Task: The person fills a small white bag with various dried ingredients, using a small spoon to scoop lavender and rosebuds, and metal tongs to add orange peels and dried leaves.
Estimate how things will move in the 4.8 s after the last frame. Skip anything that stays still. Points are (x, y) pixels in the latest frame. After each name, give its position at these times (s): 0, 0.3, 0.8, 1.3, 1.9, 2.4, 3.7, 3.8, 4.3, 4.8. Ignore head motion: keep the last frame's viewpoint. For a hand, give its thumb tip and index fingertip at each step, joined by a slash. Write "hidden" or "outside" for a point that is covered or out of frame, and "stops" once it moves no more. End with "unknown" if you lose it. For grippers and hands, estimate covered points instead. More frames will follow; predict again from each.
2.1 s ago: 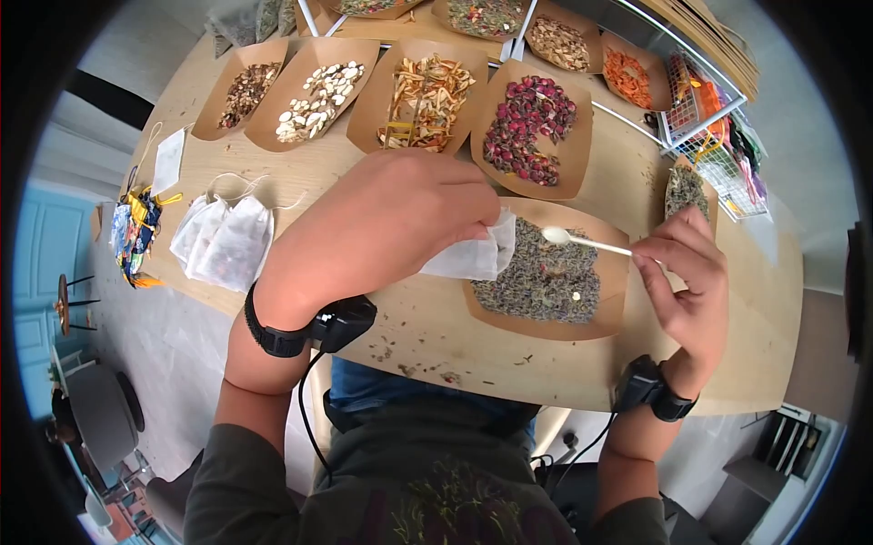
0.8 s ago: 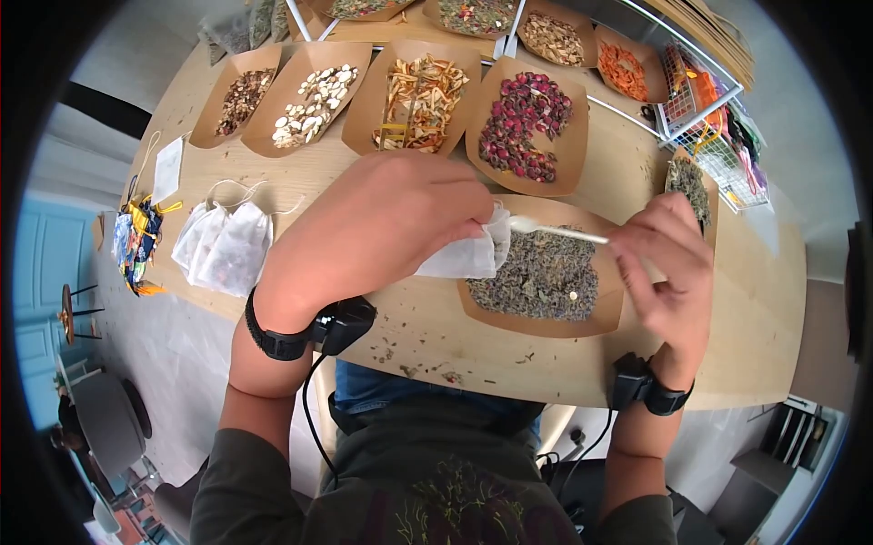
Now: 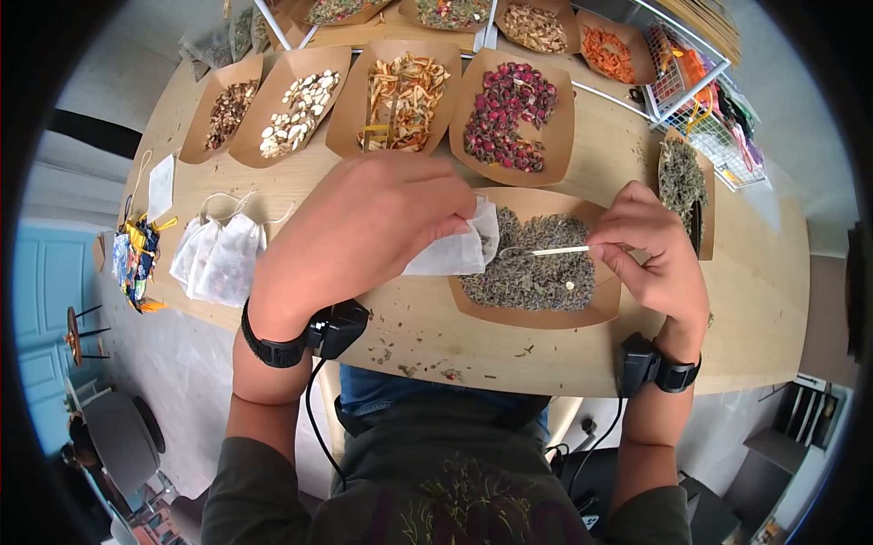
small white drawstring bag: (460, 247) (457, 248) (459, 247) (460, 246) (456, 245) (457, 246) (455, 240) (454, 241) (481, 244) (474, 236)
small white plastic spoon: (548, 252) (533, 231) (579, 246) (553, 254) (558, 202) (549, 251) (568, 232) (570, 233) (576, 245) (555, 233)
right hand: (601, 254)/(594, 243) (591, 247)/(587, 233) (627, 250)/(624, 241) (604, 253)/(598, 247) (610, 221)/(608, 209) (599, 256)/(597, 249) (618, 234)/(616, 227) (622, 236)/(622, 228) (627, 251)/(625, 245) (611, 243)/(608, 235)

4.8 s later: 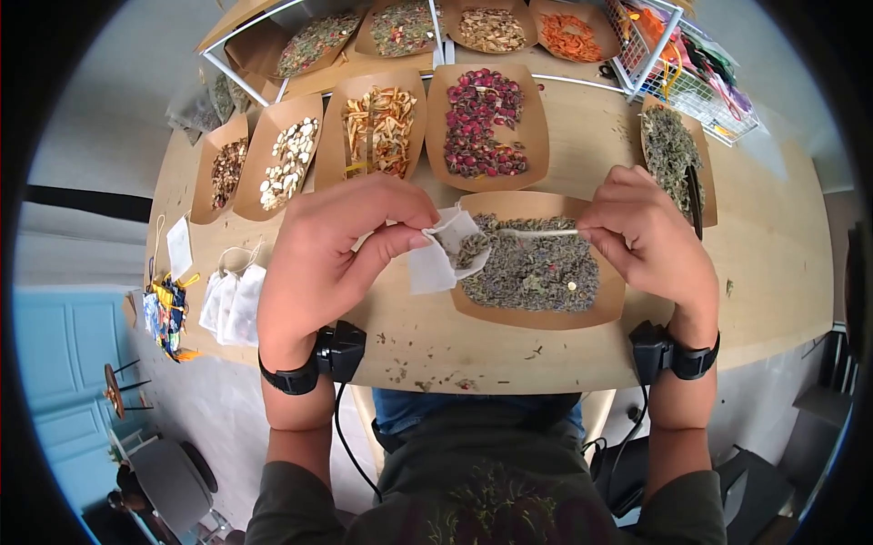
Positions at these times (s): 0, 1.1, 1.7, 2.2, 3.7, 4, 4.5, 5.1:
small white plastic spoon: (539, 233) (545, 240) (558, 210) (541, 248) (545, 252) (523, 237) (537, 229) (544, 247)
right hand: (598, 231)/(592, 223) (592, 239)/(587, 230) (607, 213)/(606, 202) (587, 245)/(584, 234) (591, 243)/(587, 236) (583, 239)/(576, 225) (592, 224)/(588, 211) (585, 241)/(580, 231)

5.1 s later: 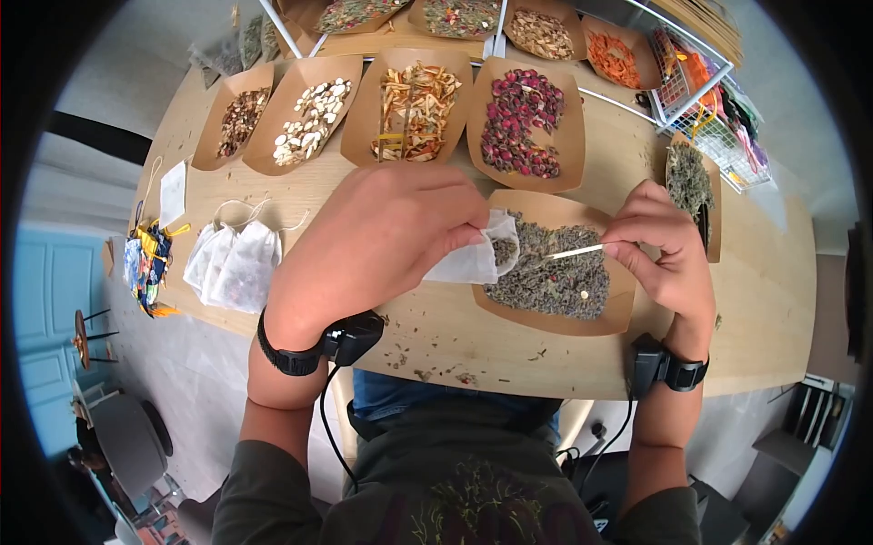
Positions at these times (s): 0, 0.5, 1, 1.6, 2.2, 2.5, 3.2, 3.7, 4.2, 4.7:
small white plastic spoon: (569, 253) (564, 241) (593, 250) (590, 247) (568, 264) (553, 247) (577, 254) (598, 241) (558, 260) (549, 244)
right hand: (608, 255)/(607, 245) (619, 257)/(622, 244) (644, 261)/(643, 256) (635, 258)/(636, 253) (610, 261)/(608, 256) (606, 258)/(603, 247) (627, 262)/(625, 253) (643, 245)/(640, 238) (601, 257)/(599, 249) (605, 256)/(605, 240)

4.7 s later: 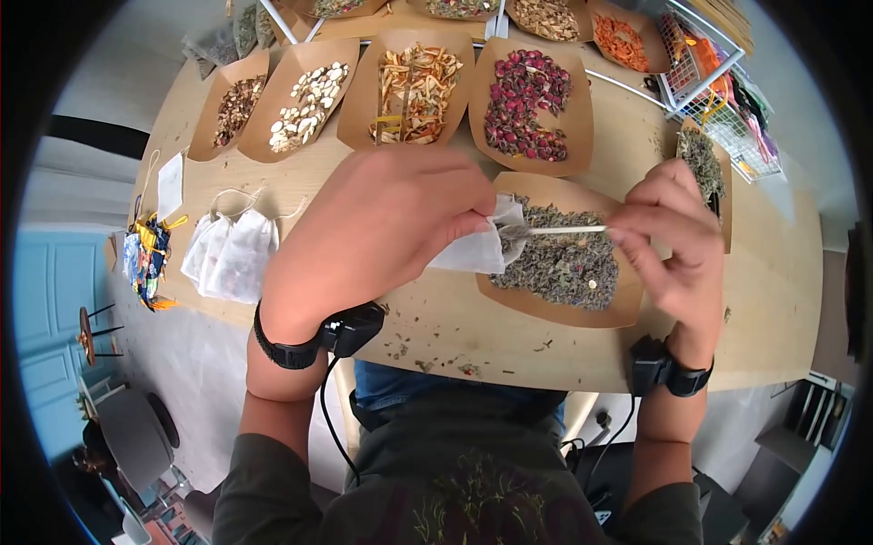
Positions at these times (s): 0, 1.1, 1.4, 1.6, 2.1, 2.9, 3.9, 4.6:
small white plastic spoon: (557, 230) (579, 250) (553, 232) (574, 225) (594, 232) (573, 242) (573, 260) (552, 230)
right hand: (616, 243)/(616, 226) (614, 254)/(613, 241) (612, 242)/(611, 230) (634, 244)/(632, 227) (642, 240)/(642, 230) (615, 243)/(615, 235) (619, 259)/(619, 255) (618, 240)/(616, 228)

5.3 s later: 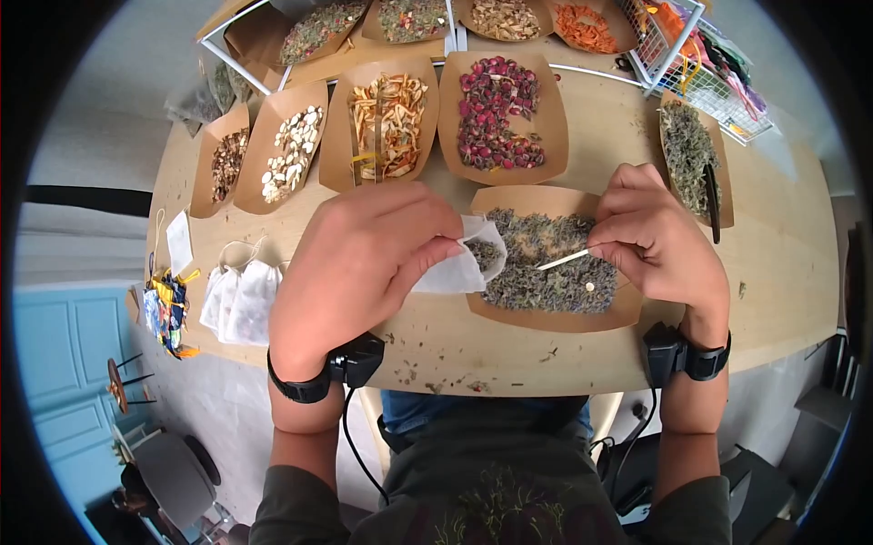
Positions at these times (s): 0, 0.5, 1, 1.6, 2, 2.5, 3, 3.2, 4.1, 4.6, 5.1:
small white plastic spoon: (559, 260) (543, 240) (561, 287) (558, 253) (566, 247) (563, 220) (555, 263) (560, 260) (565, 263) (584, 212) (585, 262)
right hand: (604, 253)/(602, 248) (602, 243)/(600, 235) (621, 265)/(615, 260) (608, 247)/(605, 245) (615, 242)/(610, 237) (625, 227)/(621, 218) (604, 250)/(600, 247) (607, 247)/(605, 245) (620, 249)/(617, 244) (636, 224)/(633, 219) (632, 256)/(626, 250)

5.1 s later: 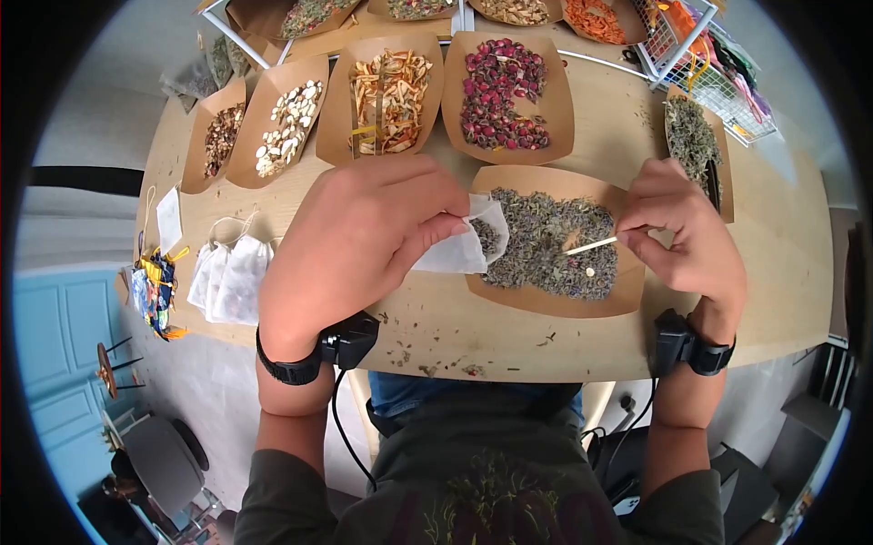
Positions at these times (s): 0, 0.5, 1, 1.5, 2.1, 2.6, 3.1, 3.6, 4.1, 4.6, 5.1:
small white drawstring bag: (462, 245) (460, 247) (461, 246) (460, 245) (460, 245) (459, 245) (462, 247) (462, 235) (483, 217) (482, 158) (451, 134)
small white plastic spoon: (587, 247) (575, 236) (569, 199) (556, 250) (531, 223) (574, 248) (566, 245) (583, 213) (582, 244) (562, 253) (523, 270)
right hand: (635, 244)/(629, 237) (623, 232)/(619, 228) (628, 209)/(626, 201) (608, 240)/(601, 240) (599, 228)/(597, 217) (629, 240)/(623, 237) (621, 239)/(618, 235) (642, 220)/(639, 212) (629, 245)/(627, 229) (497, 269)/(539, 198) (507, 166)/(498, 135)

